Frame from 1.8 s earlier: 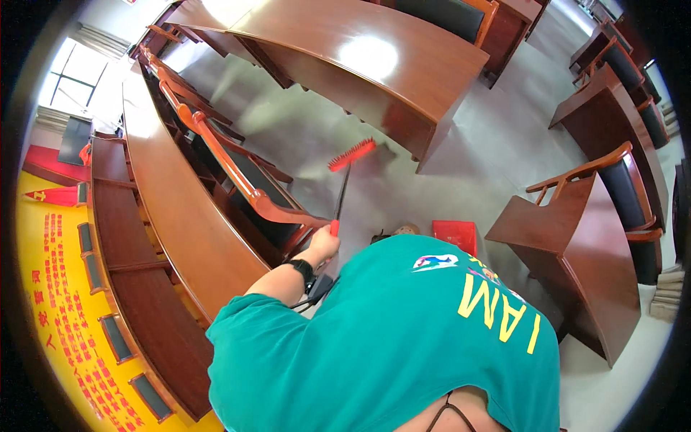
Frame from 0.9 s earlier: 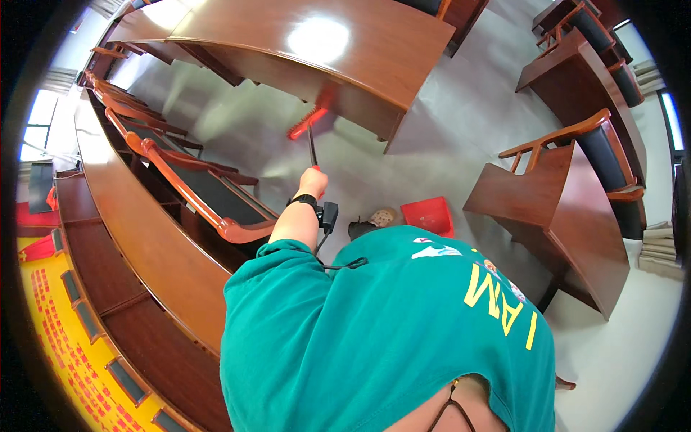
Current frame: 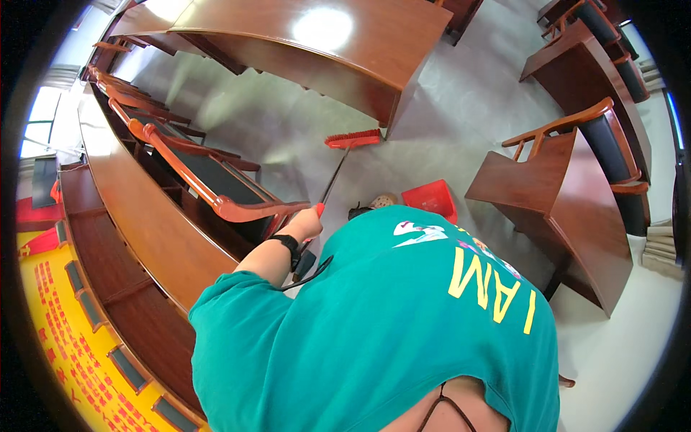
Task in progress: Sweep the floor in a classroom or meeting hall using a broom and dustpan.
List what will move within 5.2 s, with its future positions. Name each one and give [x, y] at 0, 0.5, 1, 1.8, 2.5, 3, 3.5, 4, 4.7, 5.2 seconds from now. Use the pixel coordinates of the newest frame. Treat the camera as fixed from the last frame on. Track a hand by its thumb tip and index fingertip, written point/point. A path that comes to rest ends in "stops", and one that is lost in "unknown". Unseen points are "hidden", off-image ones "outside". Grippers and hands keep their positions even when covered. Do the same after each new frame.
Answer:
red broom: [348, 149] [333, 132] [355, 170] [364, 171] [337, 176] [400, 196] [382, 172] [409, 187] [320, 177] [263, 129]
red long-handled dustpan: [431, 201] [430, 201] [432, 204] [434, 205] [426, 193] [431, 193] [429, 194] [428, 196] [424, 192] [418, 183]
left hand: [316, 222]/[317, 214] [318, 202]/[317, 194] [318, 250]/[316, 233] [322, 250]/[319, 232] [327, 239]/[325, 237] [353, 248]/[351, 238] [338, 237]/[340, 226] [346, 244]/[348, 233] [305, 238]/[304, 238] [276, 162]/[275, 161]
right hand: [489, 270]/[492, 267] [489, 269]/[492, 265] [487, 270]/[489, 264] [492, 268]/[492, 258] [491, 232]/[488, 225] [490, 233]/[487, 224] [489, 231]/[488, 226] [488, 234]/[487, 228] [490, 233]/[489, 217] [500, 246]/[507, 228]

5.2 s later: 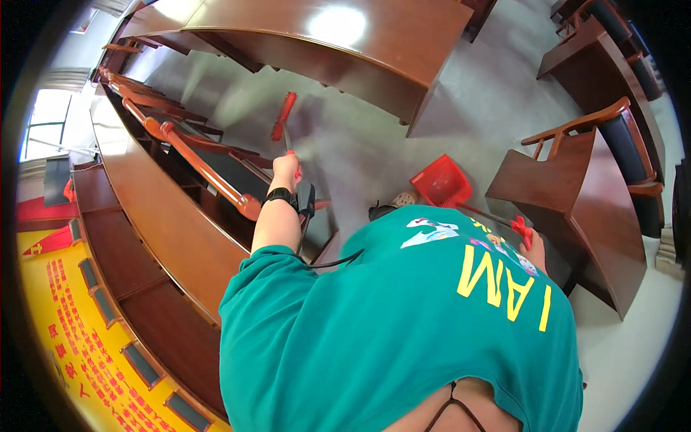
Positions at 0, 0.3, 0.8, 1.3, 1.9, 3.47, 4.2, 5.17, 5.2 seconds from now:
red broom: [285, 126] [286, 132] [322, 138] [377, 167] [437, 184] [376, 174] [453, 183] [480, 149] [485, 149]
red long-handled dustpan: [442, 181] [437, 180] [442, 181] [447, 186] [455, 192] [469, 200] [481, 207] [484, 189] [485, 187]
left hand: [299, 160]/[297, 159] [299, 156]/[302, 158] [321, 191]/[318, 194] [353, 230]/[349, 229] [363, 230]/[368, 219] [334, 240]/[330, 237] [381, 229]/[379, 219] [425, 177]/[419, 176] [427, 175]/[421, 174]
right hand: [522, 246]/[529, 229] [520, 256]/[534, 234] [516, 247]/[523, 235] [520, 236]/[524, 228] [517, 235]/[522, 228] [514, 258]/[523, 252] [511, 259]/[519, 255] stops

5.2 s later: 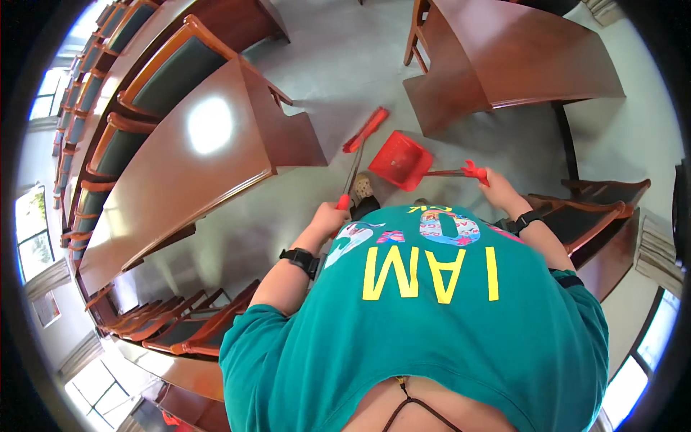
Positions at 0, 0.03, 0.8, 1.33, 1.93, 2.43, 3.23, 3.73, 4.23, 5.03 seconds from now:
red broom: [362, 143] [365, 139] [359, 70] [367, 114] [335, 104] [330, 127] [361, 130] [344, 79] [273, 78] [278, 51]
red long-handled dustpan: [402, 161] [400, 159] [401, 142] [398, 138] [379, 135] [377, 131] [389, 128] [383, 117] [340, 75] [323, 60]
left hand: [348, 215]/[344, 216] [346, 213]/[343, 214] [353, 114]/[354, 117] [327, 177]/[329, 175] [316, 184]/[318, 178] [331, 191]/[332, 187] [347, 192]/[347, 185] [329, 167]/[324, 156] [285, 119]/[283, 120] [276, 120]/[278, 118]
right hand: [480, 188]/[482, 176] [478, 187]/[481, 176] [474, 184]/[480, 176] [460, 167]/[465, 161] [458, 161]/[457, 153] [442, 131]/[438, 121] [442, 122]/[437, 117] [435, 105]/[429, 100] [402, 72]/[397, 68] [376, 49]/[372, 46]

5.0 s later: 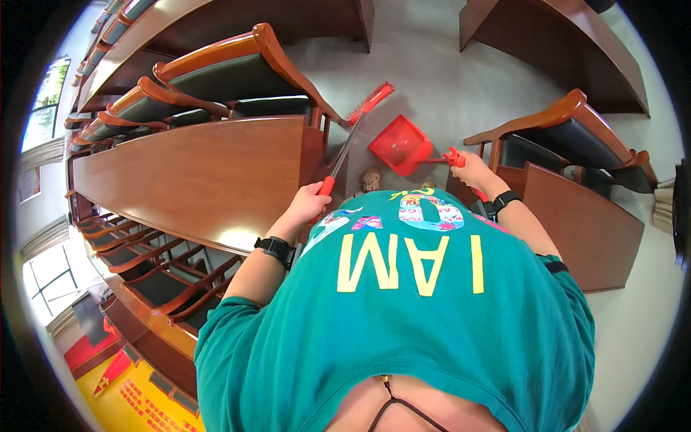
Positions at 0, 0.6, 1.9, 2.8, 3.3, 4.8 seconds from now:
red broom: [363, 114] [381, 98] [432, 144] [464, 122] [433, 130] [379, 40]
red long-handled dustpan: [401, 146] [407, 142] [437, 173] [452, 177] [452, 169] [437, 73]
left hand: [330, 197]/[332, 190] [341, 168]/[341, 160] [332, 137]/[341, 134] [386, 141]/[393, 131] [350, 160]/[356, 153] [357, 89]/[353, 93]
right hand: [453, 171]/[451, 161] [464, 175]/[462, 167] [447, 171]/[447, 169] [469, 216]/[472, 211] [477, 196]/[479, 193] [471, 87]/[470, 84]

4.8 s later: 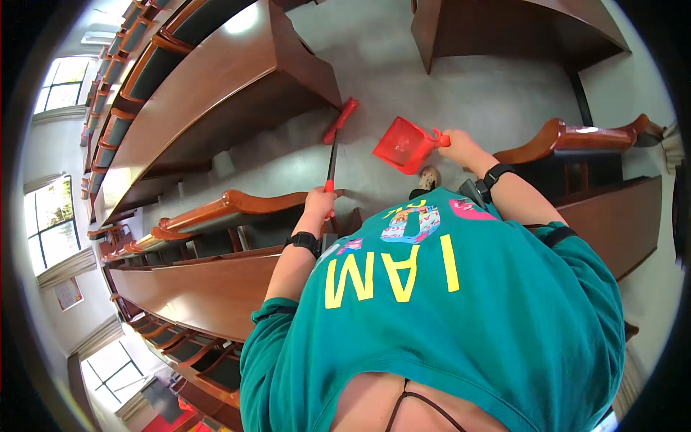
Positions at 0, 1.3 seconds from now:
red broom: [337, 132] [353, 90]
red long-handled dustpan: [404, 146] [410, 124]
left hand: [336, 194]/[334, 196] [331, 149]/[329, 150]
right hand: [441, 148]/[440, 142] [462, 153]/[463, 146]

